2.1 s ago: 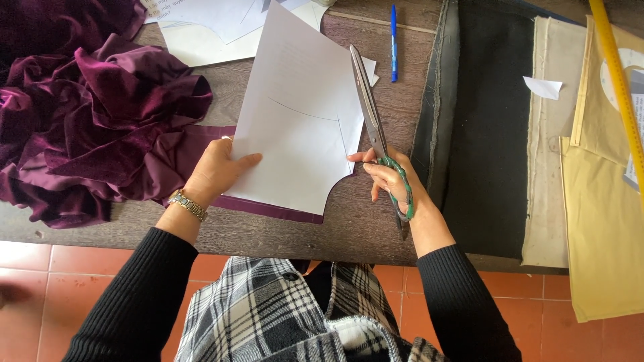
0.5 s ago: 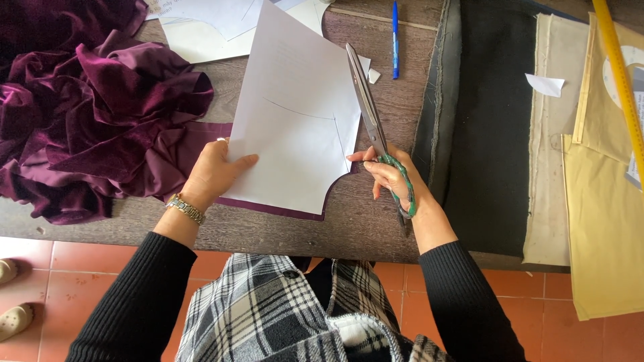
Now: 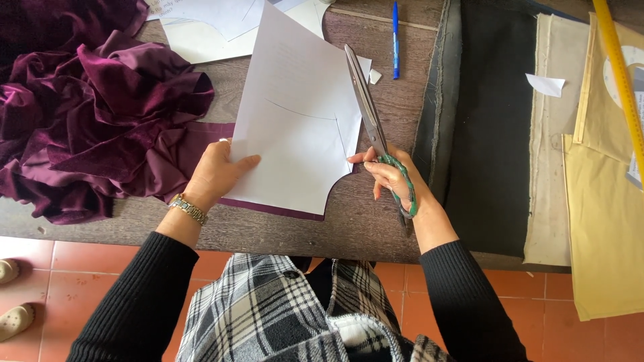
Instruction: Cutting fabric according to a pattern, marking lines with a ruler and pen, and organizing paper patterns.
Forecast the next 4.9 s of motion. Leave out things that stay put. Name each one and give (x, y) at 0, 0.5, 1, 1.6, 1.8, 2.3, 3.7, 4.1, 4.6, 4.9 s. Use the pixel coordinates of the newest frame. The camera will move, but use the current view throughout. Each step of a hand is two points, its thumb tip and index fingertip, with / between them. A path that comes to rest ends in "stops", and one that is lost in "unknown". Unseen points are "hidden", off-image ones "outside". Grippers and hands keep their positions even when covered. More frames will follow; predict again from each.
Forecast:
left hand: (256, 158)/(244, 159) (258, 159)/(245, 159) (262, 158)/(249, 161) (225, 162)/(214, 147) (214, 168)/(210, 157) (235, 187)/(239, 178) (314, 209)/(313, 204) (307, 215)/(313, 199) (289, 190)/(289, 185) (266, 175)/(264, 173)

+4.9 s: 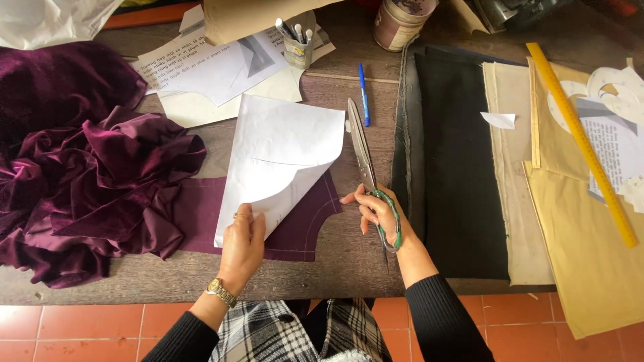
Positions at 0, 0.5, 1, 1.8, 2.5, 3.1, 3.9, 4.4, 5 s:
white paper pattern with pen lines: (277, 164) (265, 160) (269, 163) (286, 179) (299, 182) (285, 157) (391, 166) (383, 163) (368, 164)
green-handled tailor scissors: (368, 182) (371, 183) (370, 182) (367, 181) (365, 182) (376, 170) (488, 169) (501, 163) (497, 162)
left hand: (260, 217)/(258, 216) (235, 217)/(236, 215) (263, 225)/(262, 222) (221, 212)/(214, 205) (257, 200)/(264, 208) (288, 198)/(288, 196) (350, 189)/(355, 189) (347, 195)/(350, 190) (338, 199)/(337, 193)
right hand: (357, 199)/(360, 197) (356, 196)/(359, 196) (358, 189)/(352, 198) (353, 192)/(356, 191) (351, 190)/(357, 199) (361, 183)/(368, 190) (476, 183)/(491, 178) (497, 183)/(508, 162) (493, 184)/(506, 162)

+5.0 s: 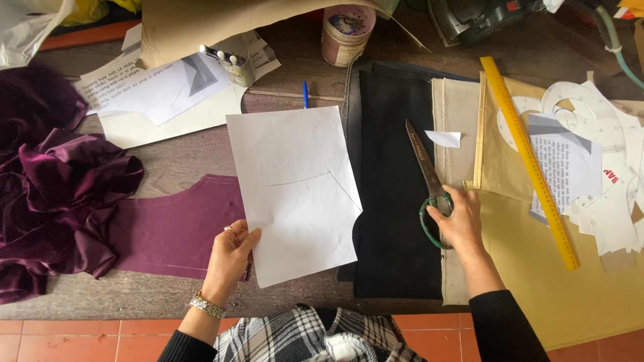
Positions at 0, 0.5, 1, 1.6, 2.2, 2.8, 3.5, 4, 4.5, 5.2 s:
white paper pattern with pen lines: (296, 193) (308, 194) (270, 173) (158, 220) (143, 233) (177, 203) (207, 221) (179, 242) (200, 262) (200, 262)
long yellow ruler: (528, 159) (528, 159) (521, 151) (523, 138) (363, 152) (297, 159) (291, 197) (223, 238) (209, 236) (123, 309)
blue ballpoint pen: (306, 98) (306, 98) (306, 98) (306, 98) (306, 98) (306, 98) (306, 98) (306, 98) (306, 98) (305, 115)
left hand: (260, 229)/(262, 223) (273, 231)/(276, 237) (248, 221)/(241, 216) (156, 281)/(156, 283) (131, 289)/(136, 286) (150, 256)/(155, 253) (189, 272)/(187, 268) (203, 301)/(191, 310) (244, 309)/(258, 309) (161, 295)/(151, 266)
right hand: (430, 210)/(446, 187) (442, 202)/(447, 190) (538, 190)/(539, 182) (540, 188)/(544, 186) (380, 198)/(387, 178) (308, 204)/(318, 188) (305, 229)/(313, 212) (266, 245)/(259, 221) (243, 235)/(229, 217) (242, 147)/(248, 143)

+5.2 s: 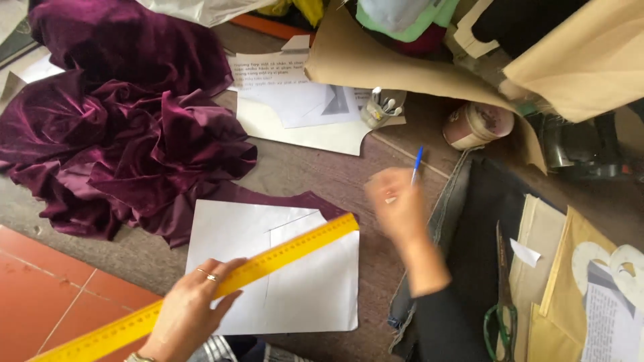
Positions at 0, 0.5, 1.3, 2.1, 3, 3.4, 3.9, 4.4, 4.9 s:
long yellow ruler: (201, 292) (184, 292) (191, 279) stops
blue ballpoint pen: (415, 173) (427, 161) (343, 233) stops
left hand: (240, 292)/(244, 259) (238, 277)/(234, 254) (231, 275)/(230, 253) (231, 275)/(231, 251) (229, 274)/(230, 252) (228, 274)/(231, 253) (230, 270)/(236, 252) (252, 288)/(260, 278) (252, 265)/(260, 255)
right hand: (372, 183)/(375, 181) (421, 178)/(421, 160) (312, 231)/(321, 224) (313, 232)/(319, 230) stops

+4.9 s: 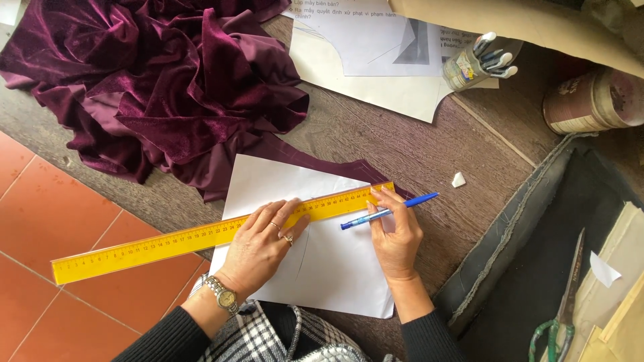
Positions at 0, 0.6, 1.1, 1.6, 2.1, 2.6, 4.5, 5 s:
long yellow ruler: (227, 232) (226, 234) (226, 234) (227, 233) (228, 231) (230, 230) (430, 224) (581, 292)
blue ballpoint pen: (389, 211) (389, 211) (388, 211) (391, 212) (350, 188) (338, 182) (505, 296) (609, 359)
left hand: (290, 231)/(301, 221) (288, 233)/(304, 221) (287, 235)/(304, 220) (301, 256)/(305, 237) (314, 242)/(324, 211) (318, 242)/(327, 211) (275, 217)/(276, 194) unknown
right hand: (369, 205)/(376, 206) (369, 205)/(374, 207) (368, 205)/(374, 208) (382, 203)/(381, 199) (327, 188)/(316, 195) (314, 188)/(313, 196) (468, 285)/(492, 268) (575, 342)/(599, 344)

